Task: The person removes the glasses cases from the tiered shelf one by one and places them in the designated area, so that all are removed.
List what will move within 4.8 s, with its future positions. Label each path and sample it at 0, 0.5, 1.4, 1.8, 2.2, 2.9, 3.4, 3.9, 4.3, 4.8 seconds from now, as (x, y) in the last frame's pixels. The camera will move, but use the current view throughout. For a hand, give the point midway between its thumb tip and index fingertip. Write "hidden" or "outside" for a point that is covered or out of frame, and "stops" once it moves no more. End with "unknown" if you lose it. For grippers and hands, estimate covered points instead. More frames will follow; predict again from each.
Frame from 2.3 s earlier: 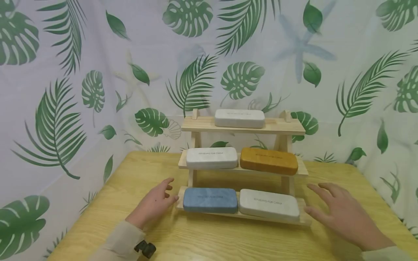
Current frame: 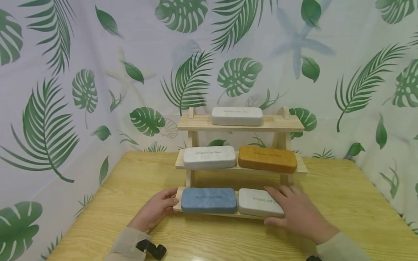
white glasses case: (267, 202) (266, 204) (271, 204) (276, 205) (284, 203) (314, 199) (334, 190) (328, 181) (329, 181) (332, 181)
right hand: (265, 198) (265, 198) (270, 200) (275, 199) (282, 197) (311, 192) (328, 185) (324, 177) (326, 175) (327, 176)

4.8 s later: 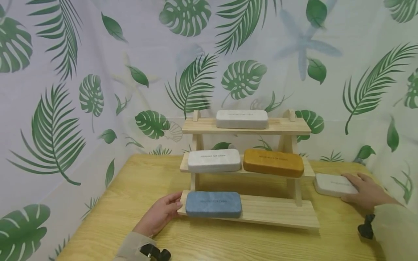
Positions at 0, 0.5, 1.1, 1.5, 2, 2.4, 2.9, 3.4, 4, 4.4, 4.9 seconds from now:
right hand: (335, 179) (336, 179) (336, 178) (335, 177) (333, 174) (330, 172) (320, 173) (304, 181) (273, 195) (250, 200) (231, 201)

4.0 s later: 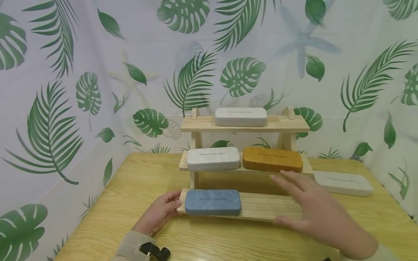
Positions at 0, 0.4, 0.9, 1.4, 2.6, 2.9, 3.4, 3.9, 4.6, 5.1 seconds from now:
blue glasses case: (213, 202) (213, 202) (213, 202) (212, 203) (212, 202) (213, 202) (213, 203) (219, 205) (236, 206) (252, 207)
right hand: (272, 192) (250, 198) (230, 199) (222, 197) (222, 198) (222, 198) (223, 199) (228, 200) (244, 199) (256, 201)

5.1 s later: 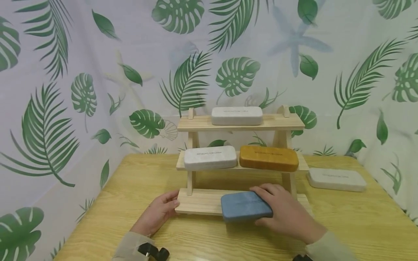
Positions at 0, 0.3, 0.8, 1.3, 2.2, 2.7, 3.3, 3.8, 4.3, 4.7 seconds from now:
white glasses case: (337, 179) (337, 179) (337, 179) (337, 179) (337, 179) (337, 179) (330, 172) (325, 170) (324, 166) (324, 166)
blue glasses case: (249, 205) (260, 205) (278, 206) (305, 202) (340, 194) (338, 193) (330, 188) (327, 186) stops
right hand: (253, 199) (265, 199) (281, 198) (307, 194) (341, 187) (339, 188) (331, 184) (327, 182) stops

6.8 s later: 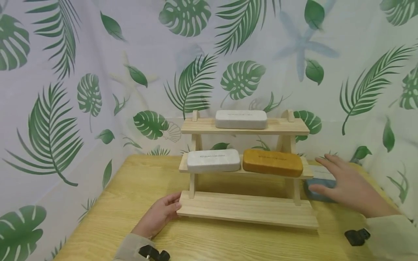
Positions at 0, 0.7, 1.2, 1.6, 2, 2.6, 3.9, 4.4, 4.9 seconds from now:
orange glasses case: (272, 162) (272, 162) (272, 162) (272, 162) (272, 162) (272, 162) (279, 177) (292, 183) (310, 189)
right hand: (311, 168) (295, 165) (283, 161) (275, 160) (272, 159) (271, 161) (278, 174) (291, 180) (307, 184)

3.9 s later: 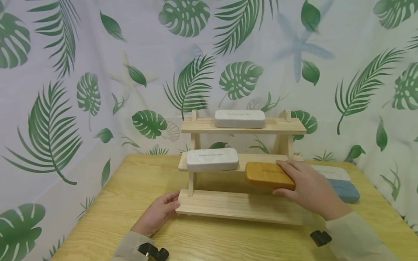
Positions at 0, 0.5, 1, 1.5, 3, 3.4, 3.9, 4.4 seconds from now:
orange glasses case: (276, 176) (288, 181) (306, 187) (330, 193) (333, 203) (331, 200) (329, 195) (328, 193)
right hand: (275, 172) (287, 178) (303, 182) (325, 187) (328, 195) (327, 193) (326, 189) (328, 187)

